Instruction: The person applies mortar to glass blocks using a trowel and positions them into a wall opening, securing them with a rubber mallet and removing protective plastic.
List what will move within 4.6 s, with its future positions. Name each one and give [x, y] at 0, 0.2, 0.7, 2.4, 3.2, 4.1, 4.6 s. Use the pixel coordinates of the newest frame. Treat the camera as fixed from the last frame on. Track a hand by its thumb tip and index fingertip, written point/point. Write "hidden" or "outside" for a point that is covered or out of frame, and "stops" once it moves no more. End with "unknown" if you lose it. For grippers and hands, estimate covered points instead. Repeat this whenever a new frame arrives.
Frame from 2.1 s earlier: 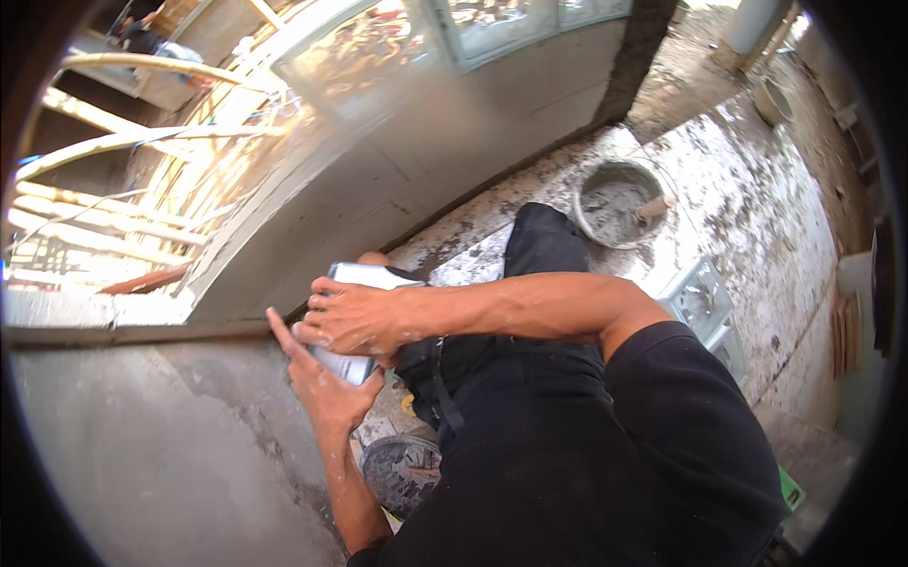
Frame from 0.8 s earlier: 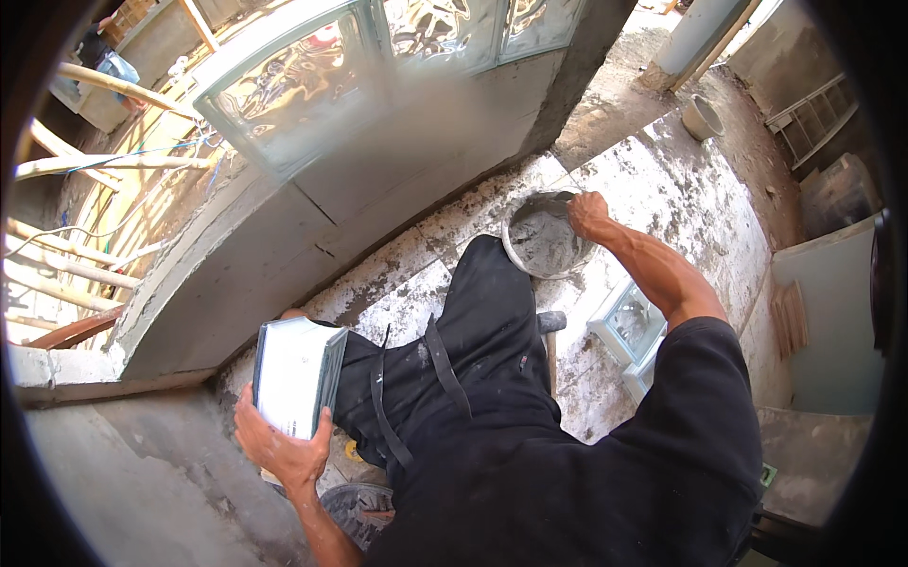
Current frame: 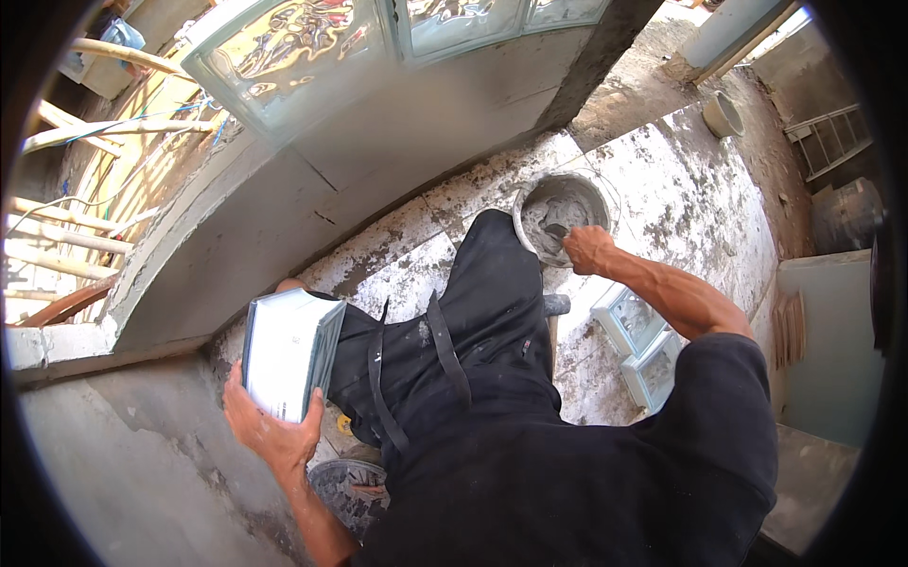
wooden-handled trowel: [559, 235] [572, 208] [580, 219] [578, 230] [585, 238] [590, 234] [595, 217]
left hand: [310, 396]/[243, 363] [308, 398]/[241, 366] [305, 387]/[238, 361] [303, 399]/[224, 388] [301, 397]/[220, 402] [313, 393]/[223, 391] [314, 388]/[226, 386]
right hand: [578, 253]/[581, 247] [597, 224]/[600, 220] [591, 228]/[594, 220] [589, 234]/[599, 241] [597, 253]/[599, 268] [596, 250]/[593, 265] [606, 242]/[599, 254]

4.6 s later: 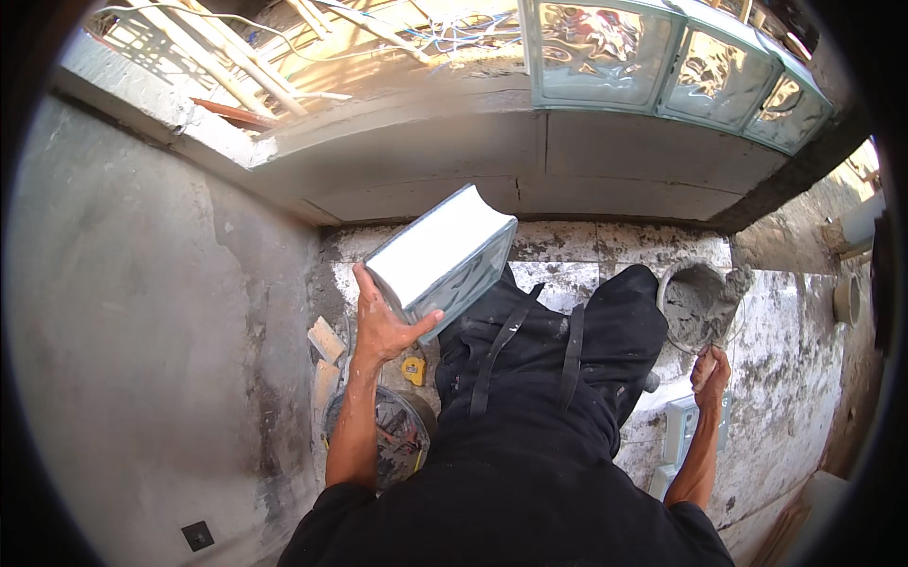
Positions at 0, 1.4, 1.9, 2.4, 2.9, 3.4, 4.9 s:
glass block with white edges: [441, 261] [424, 274] [426, 272] [432, 269] [419, 279] [418, 279] [413, 272]
wooden-handled trowel: [718, 320] [492, 242] [494, 259] [520, 293] [720, 264] [691, 310] [688, 335]
left hand: [434, 312]/[356, 261] [434, 326]/[348, 278] [434, 325]/[365, 286] [439, 324]/[369, 285] [418, 334]/[333, 301] [410, 335]/[329, 303] [403, 320]/[325, 279]
right hand: [716, 346]/[705, 353] [523, 293]/[524, 254] [527, 303]/[523, 266] [551, 329]/[547, 295] [726, 305]/[734, 298] [703, 323]/[710, 325] [684, 369]/[679, 379]

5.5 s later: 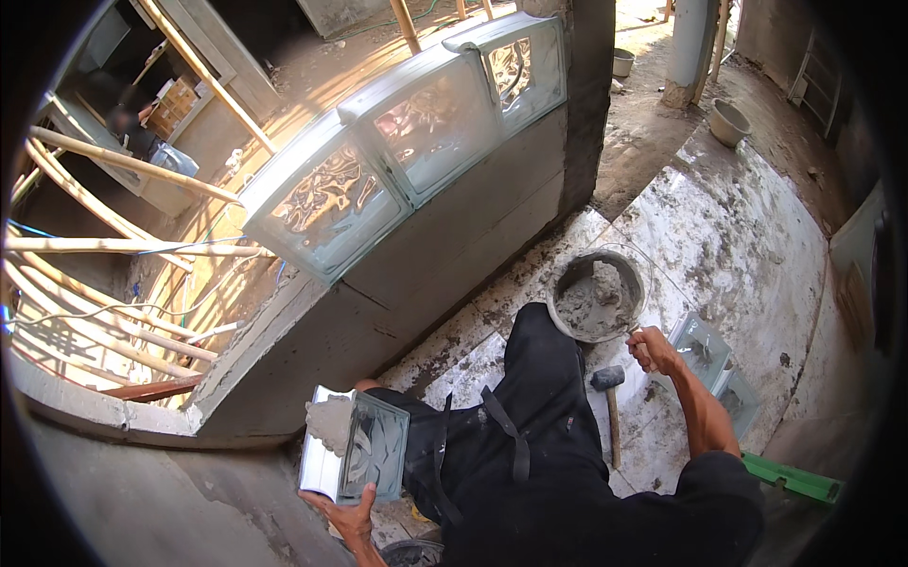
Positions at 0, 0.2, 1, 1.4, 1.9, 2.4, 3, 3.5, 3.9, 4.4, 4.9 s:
wooden-handled trowel: [620, 316] [623, 318] [627, 314] [625, 299] [441, 339] [385, 435] [452, 423] [472, 398] [420, 435] [376, 403] [511, 253]
left hand: [371, 487]/[301, 488] [371, 487]/[298, 487] [376, 487]/[303, 489] [381, 485]/[306, 489] [386, 478]/[320, 473] [387, 473]/[322, 474] [382, 472]/[320, 476] [386, 474]/[312, 480] [387, 475]/[320, 473] [386, 475]/[315, 477] [385, 479]/[316, 485]
right hand: [633, 340]/[637, 352] [629, 343]/[631, 356] [634, 338]/[636, 351] [640, 323]/[642, 339] [485, 392]/[487, 392] [427, 445]/[401, 431] [498, 433]/[471, 420] [513, 400]/[487, 386] [469, 418]/[425, 412] [432, 425]/[422, 401] [556, 290]/[561, 264]

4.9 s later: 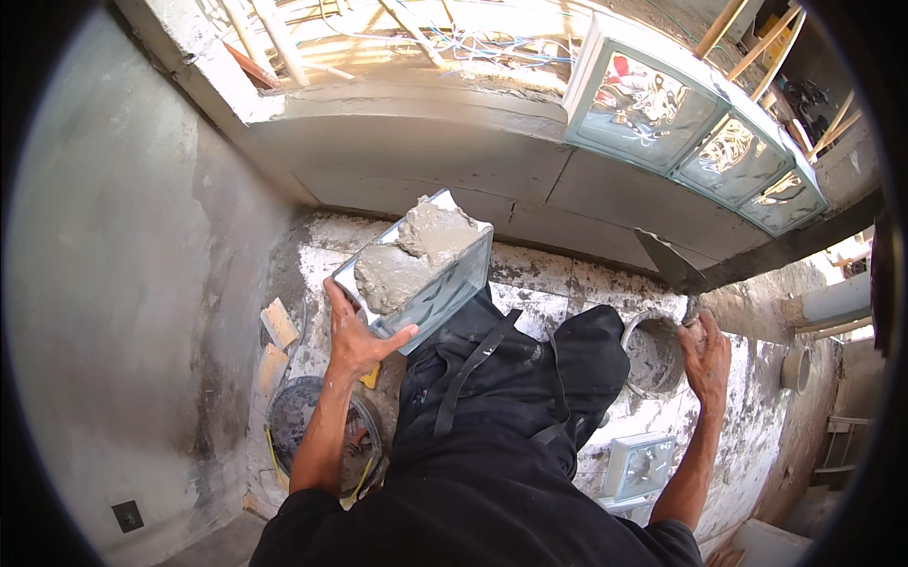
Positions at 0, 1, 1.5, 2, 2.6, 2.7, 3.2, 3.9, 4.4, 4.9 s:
wooden-handled trowel: [684, 276] [653, 361] [663, 383] [666, 388] [677, 374] [686, 364] [531, 262] [521, 321] [563, 322] [569, 276]
left hand: [416, 328]/[333, 271] [383, 326]/[309, 277] [384, 322]/[312, 270] [388, 327]/[311, 271] [395, 333]/[314, 276] [410, 331]/[325, 269] [418, 331]/[327, 274] [417, 327]/[337, 272] [413, 329]/[327, 276] [411, 329]/[325, 275]
right hand: [684, 331]/[697, 319] [661, 374]/[668, 374] [670, 399]/[674, 419] [671, 407]/[665, 432] [683, 399]/[669, 416] [689, 394]/[672, 410] [533, 330]/[552, 294] [543, 363]/[549, 333] [577, 379]/[588, 357] [583, 332]/[597, 323]

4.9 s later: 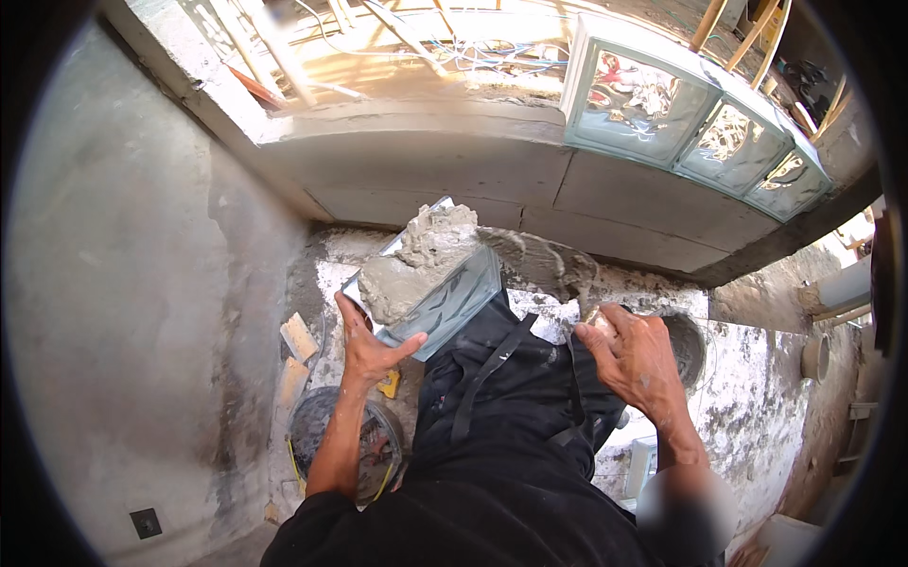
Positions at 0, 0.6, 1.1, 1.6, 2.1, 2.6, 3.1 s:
glass block with white edges: [423, 275] [425, 280] [428, 281] [406, 281] [423, 284] [407, 241] [347, 63]
wooden-handled trowel: [567, 275] [712, 362] [682, 375] stops
left hand: [423, 337]/[338, 289] [418, 341]/[339, 291] [414, 342]/[337, 290] [390, 337]/[314, 280] [411, 348]/[338, 295] [402, 330]/[313, 258] [257, 148]/[218, 53]
right hand: [586, 329]/[602, 320] [722, 382]/[729, 384] [688, 368]/[691, 370] [613, 316]/[616, 301] [467, 324]/[495, 261] [456, 280]/[501, 218] [390, 127]/[489, 103]

